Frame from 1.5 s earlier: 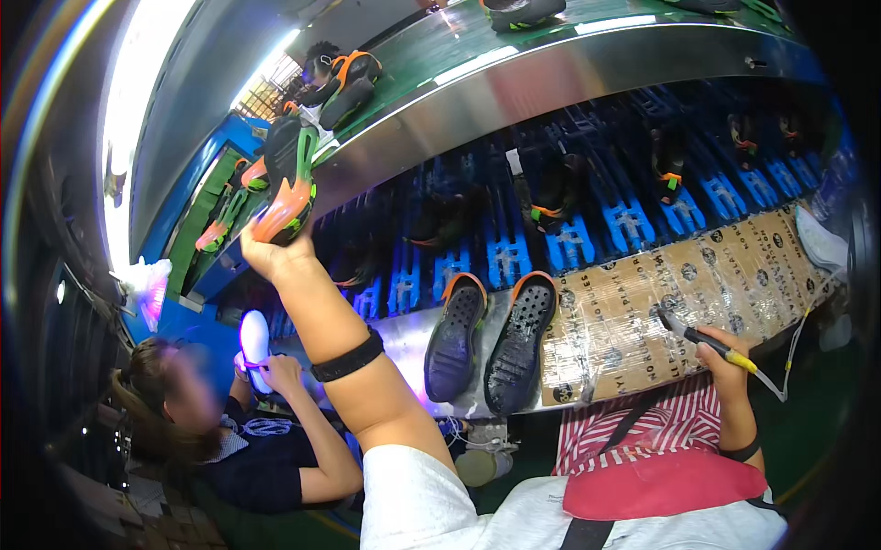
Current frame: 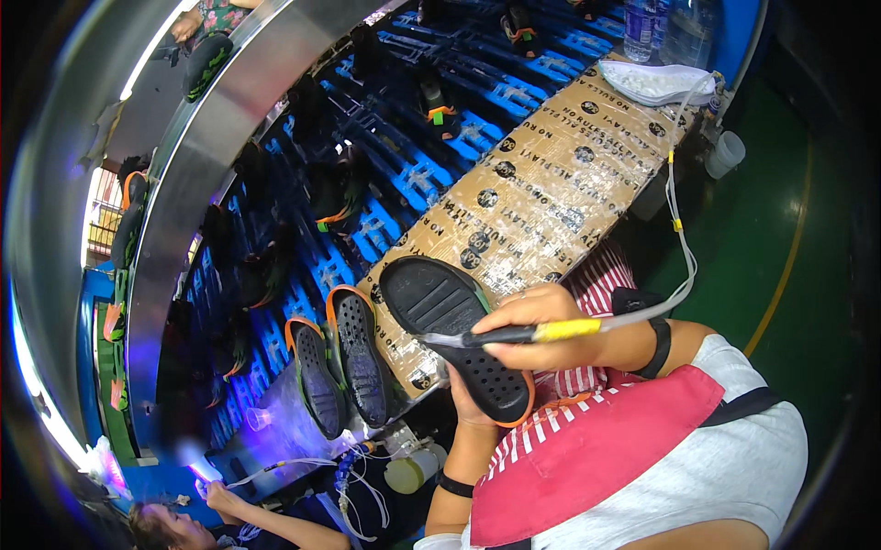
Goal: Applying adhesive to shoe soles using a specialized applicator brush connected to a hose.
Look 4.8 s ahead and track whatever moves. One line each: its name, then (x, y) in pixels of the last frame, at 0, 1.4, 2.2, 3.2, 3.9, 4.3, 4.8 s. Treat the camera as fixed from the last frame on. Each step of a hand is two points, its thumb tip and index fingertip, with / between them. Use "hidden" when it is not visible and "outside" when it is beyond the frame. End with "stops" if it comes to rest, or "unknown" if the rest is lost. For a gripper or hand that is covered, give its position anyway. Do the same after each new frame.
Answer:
black and yellow adhesive brush with hose: (509, 334) (492, 380) (504, 393) (508, 393) (508, 394) (515, 392) (536, 302)
black shoe sole with orange and green trim: (454, 334) (412, 331) (367, 344) (389, 316) (478, 318) (463, 317) (406, 341)
left hand: (442, 357)/(480, 329) (417, 369)/(448, 335) (379, 385)/(408, 330) (378, 373)/(402, 325) (431, 345)/(457, 333) (419, 340)/(445, 329) (368, 371)/(393, 326)
right hand: (496, 353)/(482, 330) (483, 386)/(470, 371) (496, 412)/(473, 396) (504, 417)/(483, 407) (505, 406)/(482, 399) (510, 407)/(490, 398) (532, 323)/(516, 301)

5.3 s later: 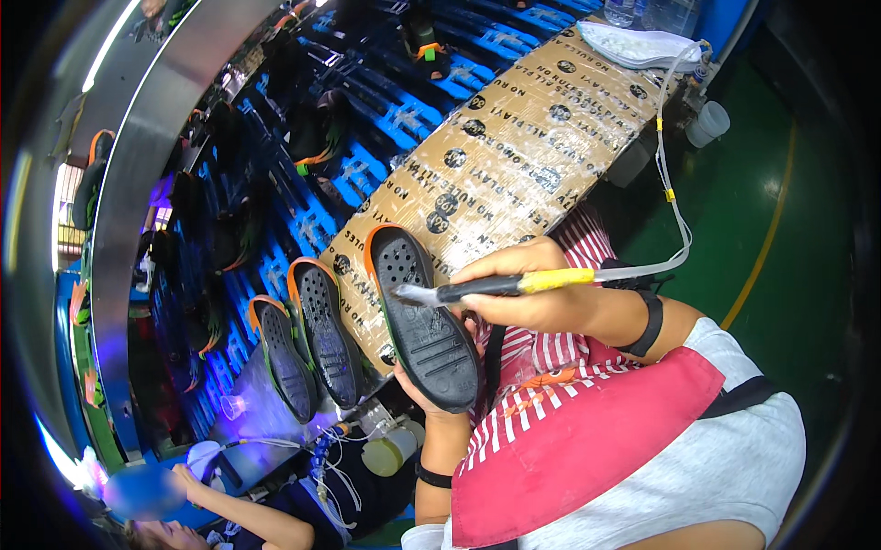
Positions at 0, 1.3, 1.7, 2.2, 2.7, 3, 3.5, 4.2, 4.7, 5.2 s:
black and yellow adhesive brush with hose: (489, 286) (426, 301) (425, 327) (435, 377) (461, 369) (468, 401) (479, 377) (492, 382) (493, 388) (505, 379)
black shoe sole with orange and green trim: (418, 318) hidden hidden (375, 297) (334, 320) (330, 322) (306, 323) (440, 309) (461, 333) (438, 340)
right hand: (471, 304)/(457, 283) (418, 314)/(407, 291) (423, 344)/(416, 320) (436, 383)/(420, 367) (453, 394)/(427, 374) (465, 419)/(434, 401) (476, 403)/(446, 388) (496, 393)/(462, 397) (503, 386)/(467, 392) (511, 382)/(478, 389)

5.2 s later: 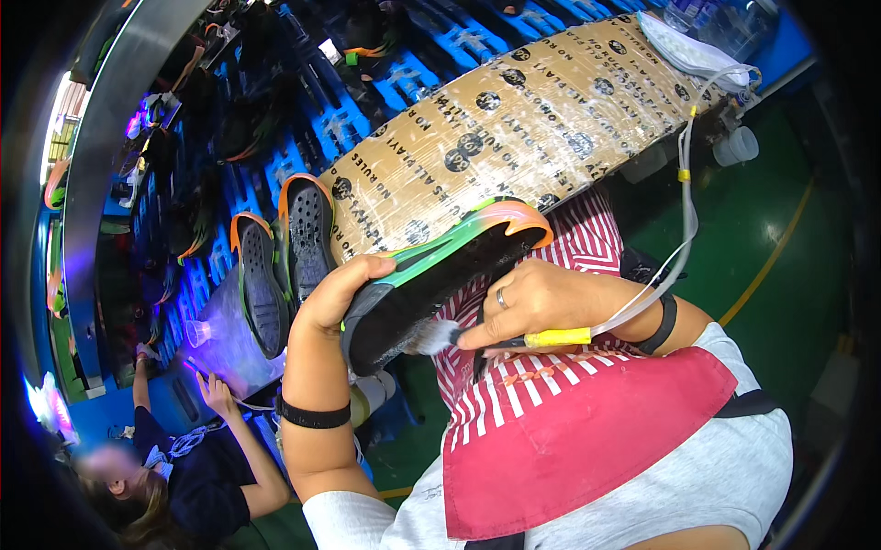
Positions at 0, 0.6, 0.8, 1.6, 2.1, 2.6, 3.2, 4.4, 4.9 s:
black and yellow adhesive brush with hose: (501, 338) (499, 250) (525, 195) (520, 154) (522, 153) (517, 161) (512, 160) (565, 118) (560, 113)
black shoe sole with orange and green trim: (438, 282) (448, 263) (438, 260) (368, 255) (360, 262) stops
black shoe sole with orange and green trim: (56, 181) (56, 181) (56, 181) (56, 181) (56, 181) (56, 181) (56, 181) (60, 170) (459, 161)
left hand: (390, 263)/(420, 263) (385, 267)/(419, 255) (382, 269)/(423, 250) (354, 306)/(397, 270) (368, 332)/(389, 300) (445, 367)/(457, 358) (104, 205)/(83, 206) (73, 329)/(73, 307) (460, 275)/(434, 254)
right hand: (506, 342)/(471, 343) (487, 267)/(479, 250) (506, 209)/(502, 193) (518, 164)/(506, 145) (526, 155)/(513, 144) (522, 164)/(508, 154) (515, 165)/(501, 152) (556, 119)/(549, 107) (559, 115)/(553, 102)

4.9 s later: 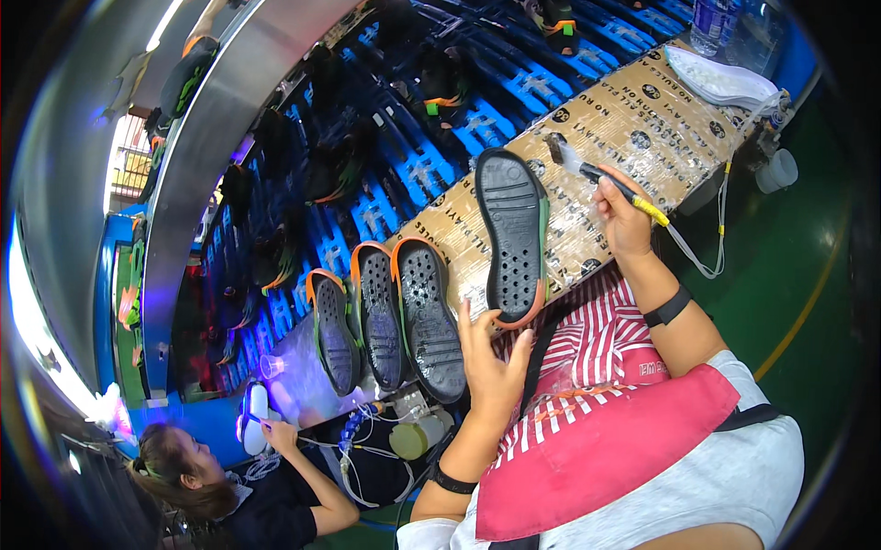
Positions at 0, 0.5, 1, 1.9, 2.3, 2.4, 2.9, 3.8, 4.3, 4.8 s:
black shoe sole with orange and green trim: (428, 319) (428, 319) (428, 319) (428, 319) (428, 319) (428, 319) (428, 319) (428, 319) (426, 314) (379, 326)
black shoe sole with orange and green trim: (335, 331) (335, 331) (337, 326) (153, 322) (135, 221) (133, 222) (143, 200) stops
black shoe sole with orange and green trim: (379, 315) (379, 315) (379, 315) (379, 315) (379, 315) (379, 315) (379, 315) (341, 333) (344, 347) (344, 347)
left hand: (515, 334)/(493, 317) (383, 416)/(371, 414) (337, 376)/(348, 377) (154, 438)/(150, 403) (134, 246)/(135, 254) (139, 238)/(134, 245) (311, 284)/(274, 274) (357, 320)/(302, 312) (444, 312)/(392, 272) (471, 286)/(454, 276)
right hand: (605, 182)/(600, 166) (606, 182)/(600, 167) (597, 187)/(592, 169) (595, 189)/(590, 174) (593, 193)/(587, 177) (592, 194)/(587, 177) (589, 190)/(582, 175) (590, 191)/(582, 175) (596, 183)/(590, 168) (597, 186)/(587, 170)

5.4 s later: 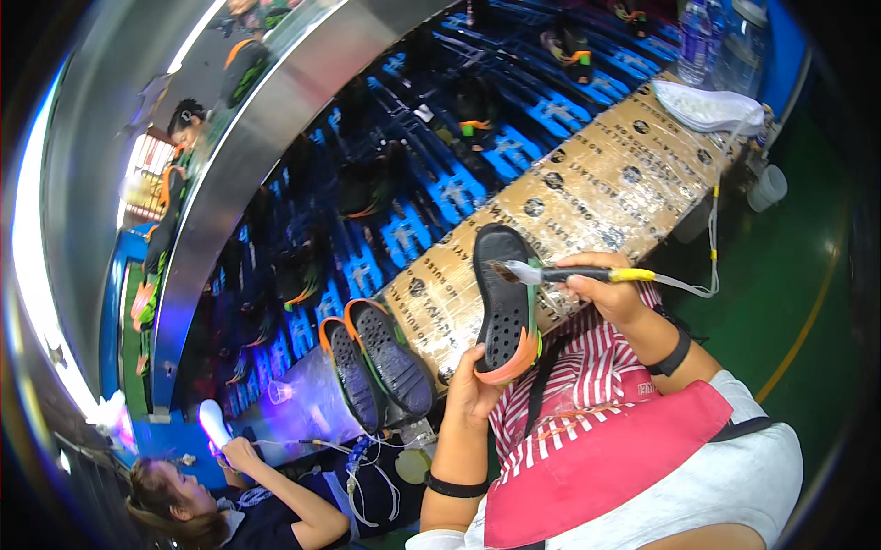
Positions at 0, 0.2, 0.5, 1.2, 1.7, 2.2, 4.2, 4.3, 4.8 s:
black and yellow adhesive brush with hose: (571, 274) (571, 283) (575, 295) (609, 252) (611, 247) (608, 247) (616, 248) (623, 244) (636, 243)
black shoe sole with orange and green trim: (507, 302) (509, 306) (517, 313) (409, 330) (400, 342) (417, 312) stops
left hand: (483, 343)/(495, 326) (473, 345)/(513, 326) (490, 349)/(537, 326) (399, 369)/(440, 329) (388, 382)/(426, 343) (411, 332)/(418, 314) (504, 289)/(477, 261) (526, 290)/(501, 258) (546, 296)/(523, 257)
right hand: (571, 284)/(559, 264) (572, 295)/(557, 276) (576, 302)/(562, 286) (613, 257)/(597, 240) (610, 247)/(597, 232) (608, 249)/(595, 234) (638, 257)/(609, 230) (644, 252)/(617, 225) unknown

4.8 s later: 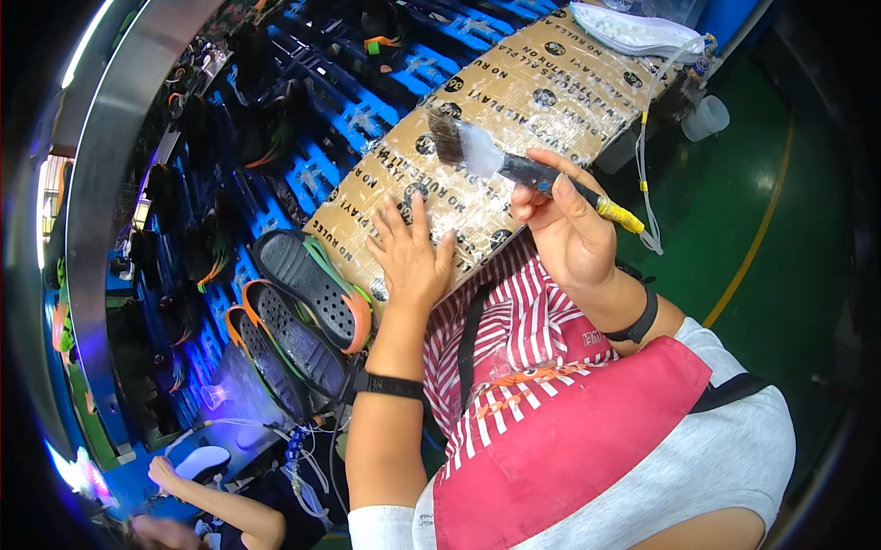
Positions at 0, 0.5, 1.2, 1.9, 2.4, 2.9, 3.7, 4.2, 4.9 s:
black and yellow adhesive brush with hose: (555, 174) (572, 173) (580, 170) (580, 169) (586, 169) (584, 166) (575, 169) (563, 177) (535, 181)
left hand: (455, 242)/(423, 202) (433, 233)/(392, 202) (465, 264)/(431, 226) (483, 280)/(453, 236) (473, 251)/(437, 213) (431, 217)/(393, 190) (511, 269)/(480, 224) (364, 357)/(360, 347) (323, 336)/(364, 272)

